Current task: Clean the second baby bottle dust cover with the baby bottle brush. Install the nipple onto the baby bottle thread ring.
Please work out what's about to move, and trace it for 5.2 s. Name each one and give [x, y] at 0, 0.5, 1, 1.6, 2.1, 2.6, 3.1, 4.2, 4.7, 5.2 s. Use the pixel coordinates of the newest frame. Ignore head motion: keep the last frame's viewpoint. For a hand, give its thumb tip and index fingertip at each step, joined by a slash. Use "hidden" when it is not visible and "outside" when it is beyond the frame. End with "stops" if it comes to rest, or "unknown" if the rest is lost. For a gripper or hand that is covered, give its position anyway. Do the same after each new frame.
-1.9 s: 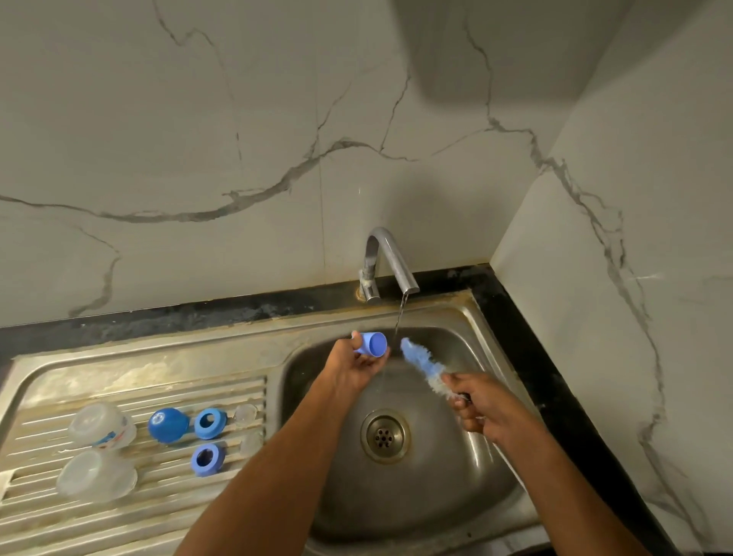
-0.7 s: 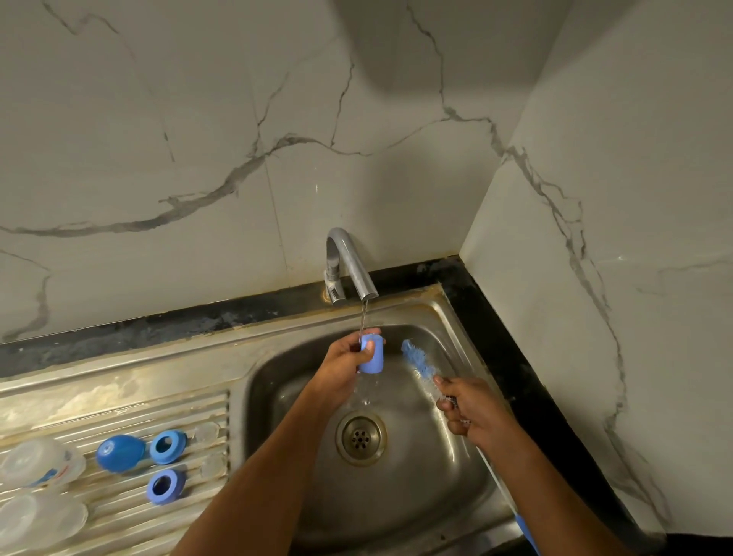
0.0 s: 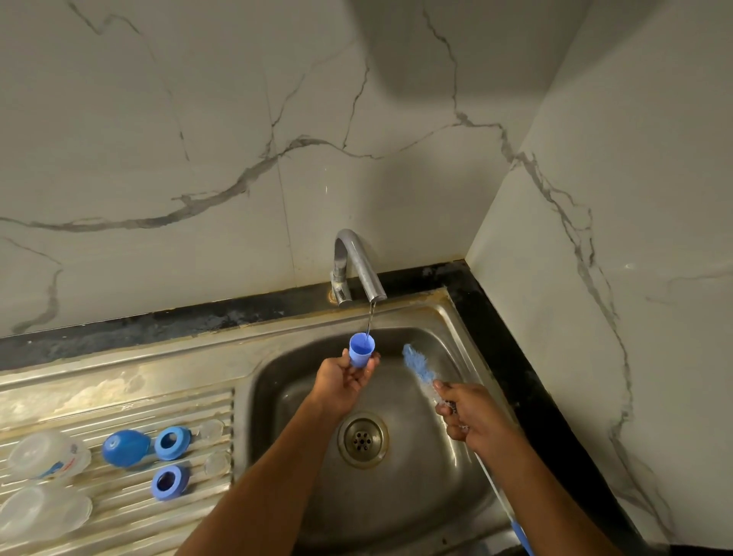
lavender cylindrical dust cover: [361, 349] [362, 343] [364, 339] [359, 354] [345, 364] [348, 376] [242, 404] [120, 480] [128, 478] [123, 492]
blue and white bottle brush: [444, 401] [445, 402] [444, 403] [435, 404] [414, 407] [419, 406] [312, 417] [237, 448] [240, 446] [280, 429]
left hand: [353, 357]/[366, 354] [354, 354]/[364, 350] [356, 352]/[363, 348] [363, 345]/[350, 348] [355, 362]/[345, 351] [361, 378]/[351, 365] [256, 409]/[238, 396] [129, 496]/[108, 476] [137, 486]/[105, 462] [183, 436]/[164, 415]
right hand: [435, 387]/[427, 389] [436, 387]/[428, 391] [435, 389]/[427, 394] [429, 387]/[421, 394] [404, 394]/[402, 399] [408, 405]/[409, 408] [294, 416]/[299, 423] [219, 447]/[220, 452] [223, 447]/[223, 449] [265, 430]/[269, 435]

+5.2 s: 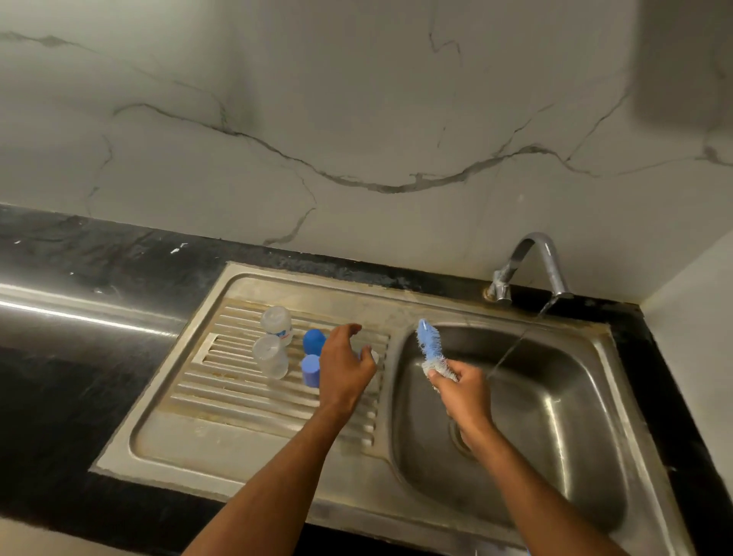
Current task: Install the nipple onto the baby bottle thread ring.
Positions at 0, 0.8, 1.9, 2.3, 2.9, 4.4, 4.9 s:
blue and white bottle brush: [440, 371] [631, 432] [700, 446] stops
left hand: [368, 346]/[359, 326] [565, 402]/[570, 382] [593, 381]/[594, 370] [501, 354]/[510, 346] [497, 325]/[507, 319] [487, 362]/[495, 360] [460, 368]/[465, 360]
right hand: [427, 368]/[430, 372] [614, 435]/[622, 432] [627, 381]/[632, 371] [515, 349]/[511, 342] [515, 327]/[502, 331] [505, 357]/[502, 354] [480, 379]/[474, 378]

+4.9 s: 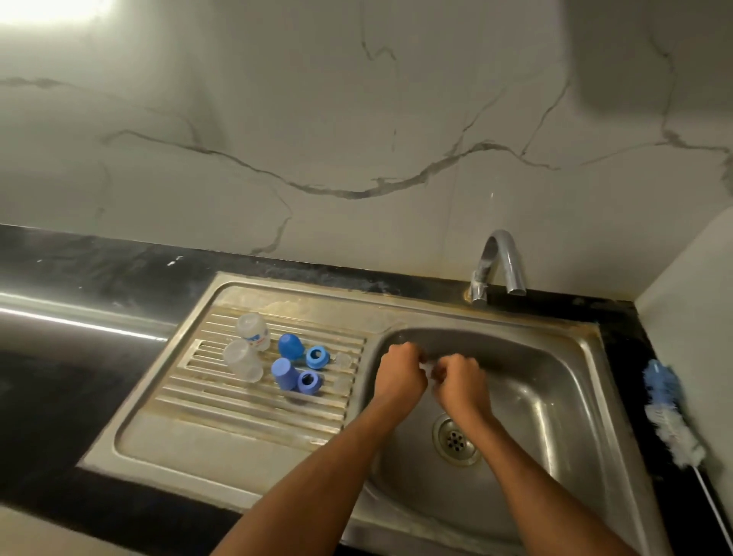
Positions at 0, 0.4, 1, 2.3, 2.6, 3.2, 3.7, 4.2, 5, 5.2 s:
clear silicone nipple: [342, 360] [343, 359] [345, 356] hidden [506, 364] [498, 402] [484, 398] [478, 374] [474, 366] [476, 365]
light blue thread ring: [317, 357] [317, 357] hidden [429, 332] [447, 338] [442, 367] [436, 364] [456, 349] [458, 357] [466, 361]
left hand: [420, 369]/[427, 362] [364, 354]/[366, 350] [328, 342]/[334, 344] [437, 330]/[431, 322] [454, 340]/[449, 332] [452, 359]/[439, 357] [441, 364]/[431, 362] [446, 344]/[458, 342] [451, 349]/[462, 350] [461, 355]/[469, 354]
right hand: [441, 380]/[434, 379] [397, 374]/[388, 377] [337, 349]/[331, 351] [507, 405]/[511, 396] [509, 366]/[509, 356] [499, 401]/[501, 395] [489, 403]/[488, 400] [483, 367]/[486, 360] [467, 369]/[471, 350] [473, 366]/[480, 353]

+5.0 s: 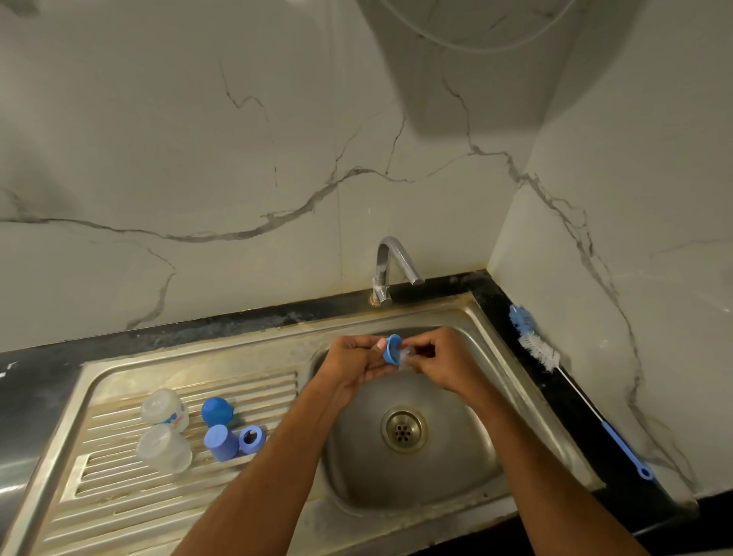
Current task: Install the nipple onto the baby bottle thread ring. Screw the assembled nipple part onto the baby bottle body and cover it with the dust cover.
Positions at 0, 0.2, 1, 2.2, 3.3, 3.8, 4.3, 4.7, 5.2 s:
clear silicone nipple: [405, 354] [406, 353] [387, 346] [400, 339] [400, 346] [375, 358] [299, 359] [241, 366] [244, 369]
light blue thread ring: [393, 350] [400, 350] [399, 346] [404, 338] [404, 344] [380, 358] [301, 373] [245, 380] [246, 383]
left hand: [386, 345]/[394, 343] [396, 346]/[401, 344] [382, 353]/[391, 349] [388, 338]/[401, 332] [390, 342]/[400, 347] [372, 360]/[376, 359] [298, 358]/[296, 354] [188, 375]/[175, 375] [184, 402]/[168, 393]
right hand: [403, 357]/[400, 340] [407, 352]/[408, 340] [383, 358]/[387, 327] [399, 331]/[400, 326] [399, 340]/[400, 325] [374, 353]/[373, 343] [293, 380]/[295, 364] [235, 382]/[244, 366] [237, 384]/[246, 368]

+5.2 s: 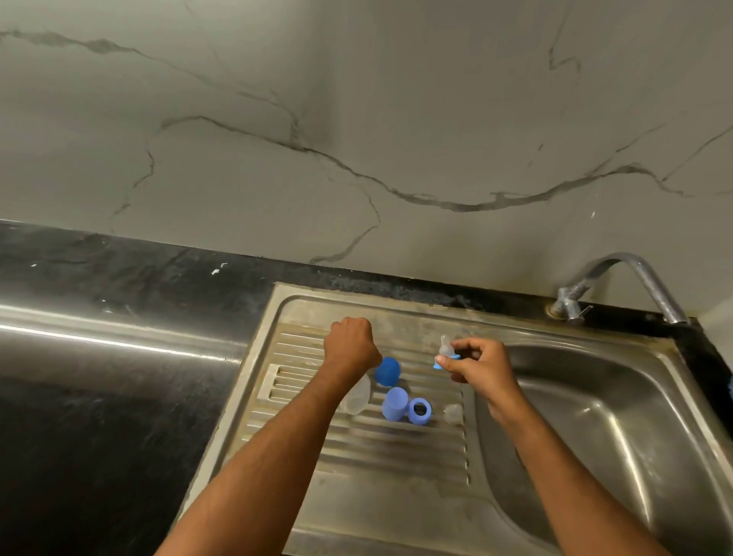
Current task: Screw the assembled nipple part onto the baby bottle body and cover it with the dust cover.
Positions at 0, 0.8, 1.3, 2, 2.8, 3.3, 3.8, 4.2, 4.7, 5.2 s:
clear silicone nipple: [446, 347] [668, 346] hidden hidden [699, 387] [698, 386] [689, 358] [674, 348] [675, 345] [676, 339]
light blue thread ring: [446, 362] [641, 347] [648, 454] [675, 447] [669, 386] [670, 385] [671, 370] [657, 361] [659, 357] [660, 352]
clear printed baby bottle body: [357, 358] [526, 309] [546, 416] [592, 390] [610, 380] [621, 389] [642, 385] [631, 378] [634, 373] [636, 369]
left hand: [374, 355]/[364, 342] [541, 312]/[521, 294] [554, 426]/[535, 397] [610, 398]/[580, 377] [607, 404]/[613, 360] [642, 417]/[631, 373] [668, 412]/[660, 377] [661, 404]/[644, 369] [669, 398]/[648, 362] [668, 394]/[649, 364]
right hand: [437, 360]/[446, 347] [639, 352]/[637, 332] [644, 458]/[648, 453] [661, 432]/[671, 432] [672, 401]/[672, 359] [660, 387]/[672, 373] [683, 393]/[682, 327] [665, 381]/[676, 332] [664, 373]/[672, 332] [652, 358]/[668, 332]

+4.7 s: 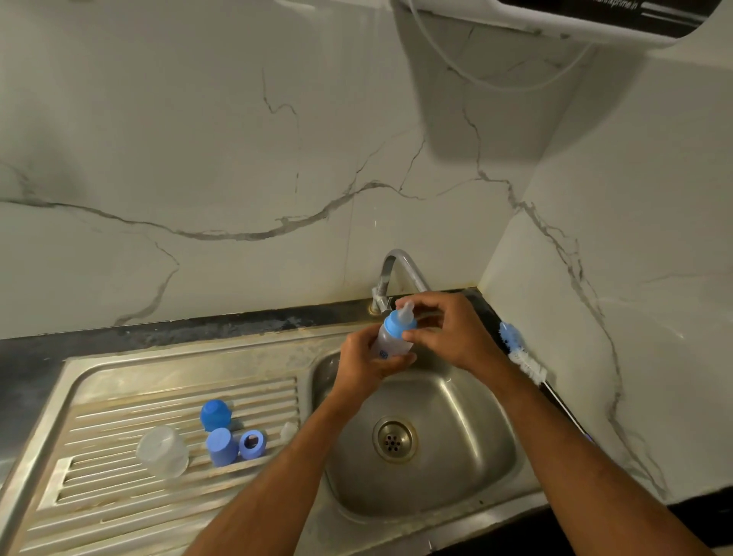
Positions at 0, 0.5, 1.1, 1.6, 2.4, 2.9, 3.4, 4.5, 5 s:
clear silicone nipple: [407, 312] [407, 307] [395, 309] [399, 306] [308, 298] [177, 308] [171, 310] [324, 304] [354, 306]
light blue thread ring: [400, 324] [400, 320] [389, 323] [391, 319] [302, 313] [173, 322] [167, 324] [320, 318] [350, 320]
clear printed baby bottle body: [391, 343] [391, 339] [379, 342] [382, 338] [293, 333] [168, 345] [164, 345] [314, 336] [343, 338]
blue rounded dust cover: [215, 415] [215, 415] [215, 415] [215, 415] [215, 415] [213, 415] [212, 413] [397, 407] [410, 352]
left hand: [414, 354]/[400, 331] [414, 351]/[401, 332] [401, 353]/[389, 337] [404, 350]/[390, 336] [319, 340]/[303, 326] [200, 344]/[177, 330] [193, 344]/[169, 327] [339, 342]/[319, 319] [364, 345]/[343, 320]
right hand: [400, 335]/[400, 302] [391, 327]/[401, 303] [377, 327]/[390, 305] [381, 323]/[387, 300] [315, 316]/[320, 301] [198, 403]/[209, 384] [196, 417]/[204, 396] [390, 414]/[393, 404] [402, 361]/[408, 332]

